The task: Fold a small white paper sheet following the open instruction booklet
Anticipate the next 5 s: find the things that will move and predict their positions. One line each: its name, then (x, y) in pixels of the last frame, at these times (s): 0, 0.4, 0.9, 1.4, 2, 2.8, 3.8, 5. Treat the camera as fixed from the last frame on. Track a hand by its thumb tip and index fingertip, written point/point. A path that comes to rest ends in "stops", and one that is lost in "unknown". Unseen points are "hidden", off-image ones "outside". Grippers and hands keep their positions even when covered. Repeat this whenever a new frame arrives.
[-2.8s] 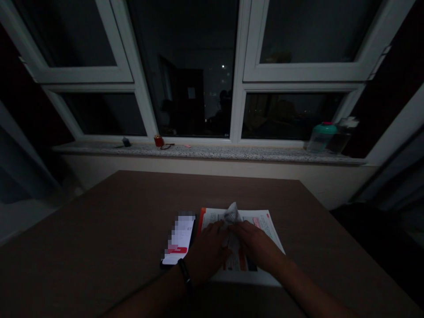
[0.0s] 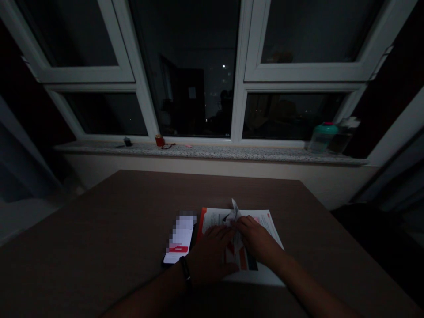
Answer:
left hand: (237, 273)/(239, 231) (240, 284)/(241, 233) (236, 264)/(238, 235) (239, 278)/(239, 231) (238, 286)/(243, 240) (236, 270)/(239, 238) (231, 294)/(244, 253) (235, 286)/(240, 244)

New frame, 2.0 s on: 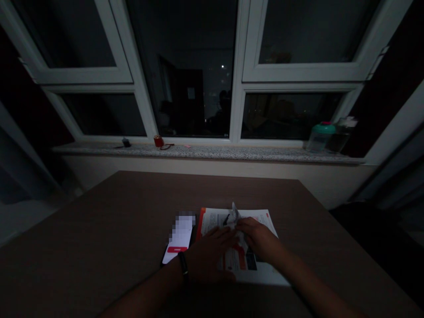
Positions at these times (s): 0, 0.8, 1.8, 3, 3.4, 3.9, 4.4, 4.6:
left hand: (237, 286)/(242, 240) (235, 270)/(239, 238) (230, 294)/(243, 253) (234, 286)/(239, 244) (233, 296)/(241, 257) (238, 286)/(242, 266) (232, 268)/(239, 242) (230, 265)/(235, 239)
right hand: (249, 237)/(233, 231) (246, 236)/(231, 229) (247, 237)/(231, 230) (246, 237)/(229, 229) (245, 237)/(230, 230) (245, 238)/(229, 229) (240, 243)/(230, 231) (241, 245)/(230, 229)

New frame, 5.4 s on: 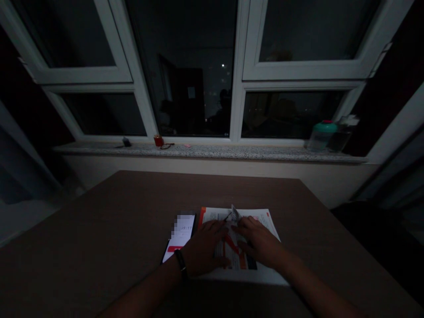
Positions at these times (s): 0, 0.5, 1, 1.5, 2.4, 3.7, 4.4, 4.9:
left hand: (230, 266)/(231, 231) (236, 286)/(239, 254) (233, 267)/(238, 246) (233, 272)/(241, 246) (234, 266)/(239, 240) (236, 255)/(242, 238) (234, 251)/(236, 244) (234, 251)/(237, 245)
right hand: (242, 243)/(230, 230) (243, 236)/(229, 228) (242, 239)/(229, 230) (238, 245)/(230, 230) (241, 238)/(232, 230) (244, 226)/(239, 217) (242, 219)/(240, 218) (240, 216)/(239, 216)

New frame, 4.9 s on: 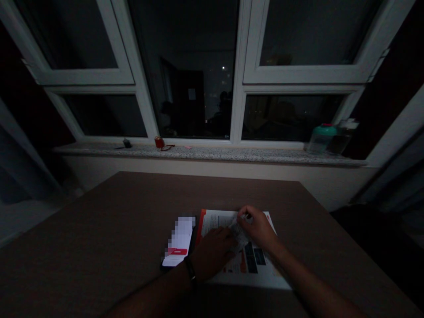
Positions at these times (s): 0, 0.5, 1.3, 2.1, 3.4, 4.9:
folded printed paper sheet: (238, 233) (237, 233) (237, 232) (229, 231) (227, 229) (226, 225)
left hand: (234, 254)/(237, 248) (234, 254)/(236, 249) (231, 251)/(237, 246) (225, 241)/(227, 229) (227, 245)/(230, 228) (228, 248)/(230, 227)
right hand: (241, 218)/(239, 219) (238, 224)/(235, 225) (244, 209)/(239, 210) (238, 241)/(237, 246) (237, 244)/(227, 227) (237, 243)/(227, 227)

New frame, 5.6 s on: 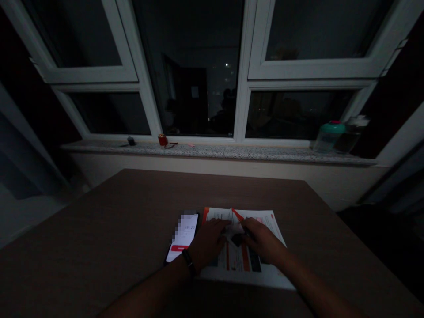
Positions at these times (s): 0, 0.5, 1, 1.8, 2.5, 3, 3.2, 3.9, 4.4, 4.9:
left hand: (222, 238)/(232, 224) (222, 234)/(231, 229) (219, 237)/(232, 235) (224, 245)/(232, 242) (226, 252)/(236, 235) (226, 253)/(236, 234) (226, 248)/(235, 236) (222, 240)/(227, 223) (221, 241)/(226, 233) (228, 236)/(232, 237)
right hand: (245, 237)/(238, 232) (248, 238)/(239, 234) (251, 237)/(238, 236) (249, 245)/(240, 248) (249, 245)/(233, 237) (249, 242)/(236, 238) (248, 241)/(235, 237) (248, 240)/(235, 233) (246, 240)/(234, 233) (239, 234)/(236, 235)

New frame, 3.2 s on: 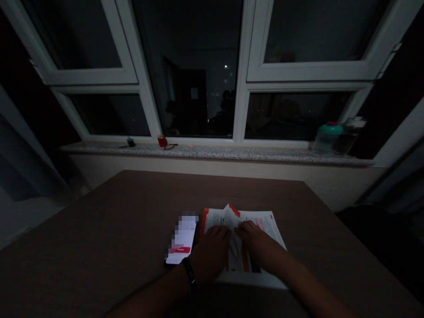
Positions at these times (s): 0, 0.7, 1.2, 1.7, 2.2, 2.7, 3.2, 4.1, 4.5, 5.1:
left hand: (226, 249)/(235, 236) (221, 241)/(226, 224) (221, 242)/(226, 234) (228, 237)/(231, 238) (232, 247)/(233, 238) (240, 266)/(235, 237) (230, 247)/(235, 231) (230, 241)/(235, 232) (229, 240)/(233, 233) (233, 255)/(234, 232)
right hand: (248, 241)/(235, 238) (247, 241)/(234, 234) (246, 240)/(234, 234) (239, 235)/(235, 236) (240, 244)/(233, 234) (240, 262)/(233, 233) (244, 242)/(231, 230) stops

